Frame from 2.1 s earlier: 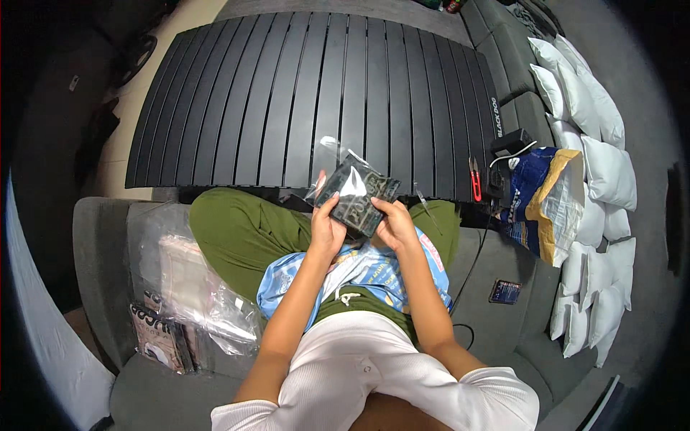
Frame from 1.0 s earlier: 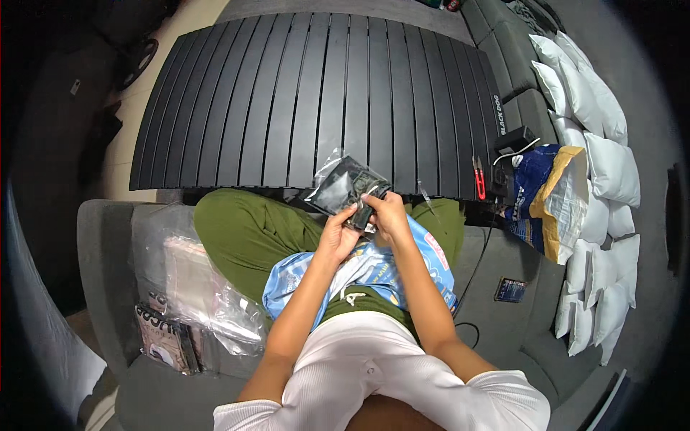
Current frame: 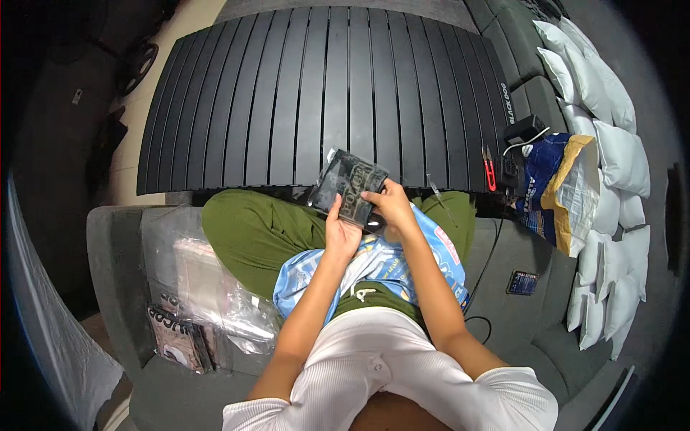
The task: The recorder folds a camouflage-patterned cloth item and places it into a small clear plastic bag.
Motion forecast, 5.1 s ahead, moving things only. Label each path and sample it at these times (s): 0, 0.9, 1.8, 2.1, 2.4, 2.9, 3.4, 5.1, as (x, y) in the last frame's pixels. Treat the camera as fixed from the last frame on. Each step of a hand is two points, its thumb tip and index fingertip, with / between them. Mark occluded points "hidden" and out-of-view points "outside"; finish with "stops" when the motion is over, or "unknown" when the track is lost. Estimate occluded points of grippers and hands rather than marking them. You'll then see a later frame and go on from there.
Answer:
camouflage cloth in clear plastic bag: (350, 186) (346, 186) (376, 188) (377, 185) (374, 158) (371, 153) (370, 156) (381, 104)
left hand: (337, 195)/(351, 189) (342, 196)/(350, 193) (362, 201)/(358, 184) (364, 203)/(354, 174) (351, 171)/(334, 141) (369, 150)/(363, 128) (363, 153)/(358, 129) (352, 101)/(356, 99)
right hand: (363, 193)/(366, 184) (361, 193)/(364, 186) (396, 212)/(392, 190) (402, 199)/(398, 182) (396, 177)/(399, 162) (378, 150)/(381, 127) (380, 155)/(382, 129) (419, 111)/(414, 106)

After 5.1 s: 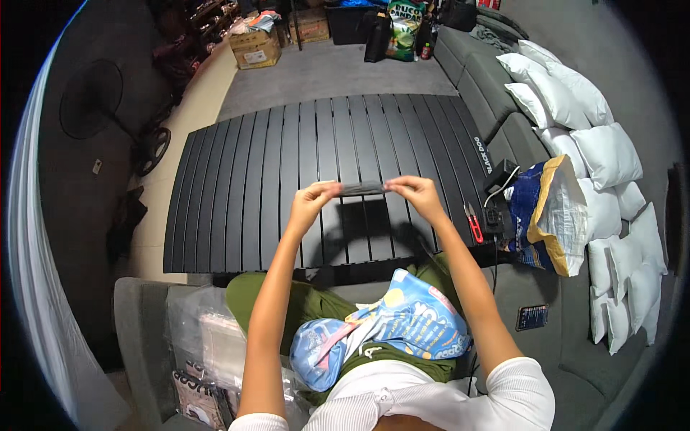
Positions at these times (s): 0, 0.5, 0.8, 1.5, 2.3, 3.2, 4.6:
camouflage cloth in clear plastic bag: (362, 189) (363, 210) (363, 211) (364, 210) (363, 210) (366, 212) (386, 238)
left hand: (337, 190)/(341, 188) (346, 243)/(350, 233) (343, 244)/(349, 232) (341, 234)/(338, 232) (343, 226)/(337, 229) (328, 223)/(314, 214) (366, 241)/(370, 233)
right hand: (394, 188)/(390, 184) (391, 239)/(387, 232) (390, 239)/(386, 232) (390, 228)/(388, 229) (389, 217)/(392, 227) (404, 215)/(415, 202) (411, 215)/(409, 211)

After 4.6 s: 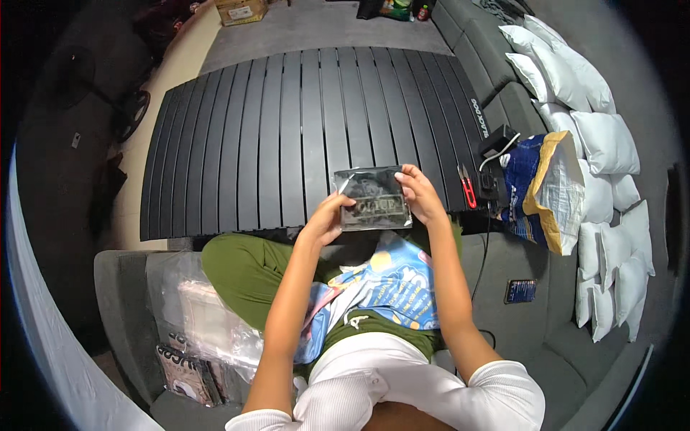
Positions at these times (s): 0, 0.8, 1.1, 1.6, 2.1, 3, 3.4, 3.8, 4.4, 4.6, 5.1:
camouflage cloth in clear plastic bag: (372, 198) (396, 215) (344, 235) (333, 240) (341, 233) (343, 182) (345, 182) (347, 178) (346, 179) (346, 179) (361, 187)
thin clear plastic strip: hidden hidden (431, 229) (431, 229) (431, 229) (431, 229) (431, 229) (431, 229) (462, 219) (481, 217) (474, 218)
left hand: (350, 201)/(354, 193) (308, 201)/(329, 191) (318, 202)/(363, 182) (309, 213)/(350, 190) (315, 213)/(338, 198) (339, 167)/(336, 150) (345, 173)/(340, 155) (345, 171)/(342, 151) (313, 160)/(311, 149) (307, 169)/(298, 164) (340, 181)/(334, 180)
right hand: (400, 175)/(397, 170) (425, 216)/(418, 215) (371, 305)/(371, 254) (321, 261)/(319, 221) (352, 279)/(357, 208) (348, 174)/(350, 153) (349, 177)/(350, 157) (349, 174)/(352, 153) (459, 234)/(457, 226) (469, 230)/(463, 224) (464, 222)/(460, 221)

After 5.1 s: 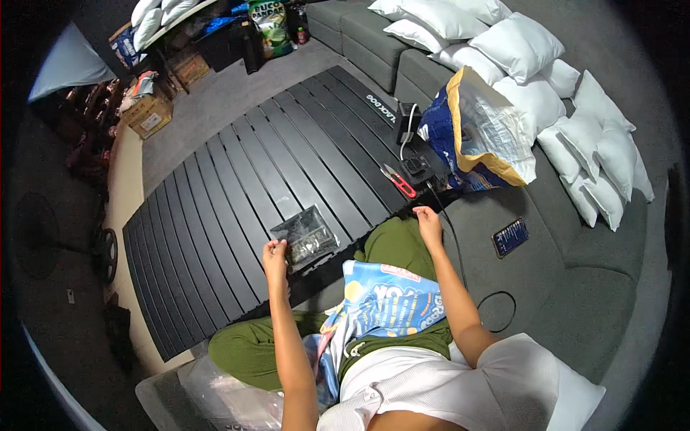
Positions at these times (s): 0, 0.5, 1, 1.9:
camouflage cloth in clear plastic bag: (304, 237) (306, 242) (315, 227) (318, 158)
left hand: (285, 242)/(280, 243) (294, 248)/(289, 246) (308, 244)/(298, 232) (297, 217)/(291, 205)
right hand: (415, 212)/(412, 212) (427, 221)/(425, 220) (374, 219)/(372, 203) (312, 184)/(311, 163)

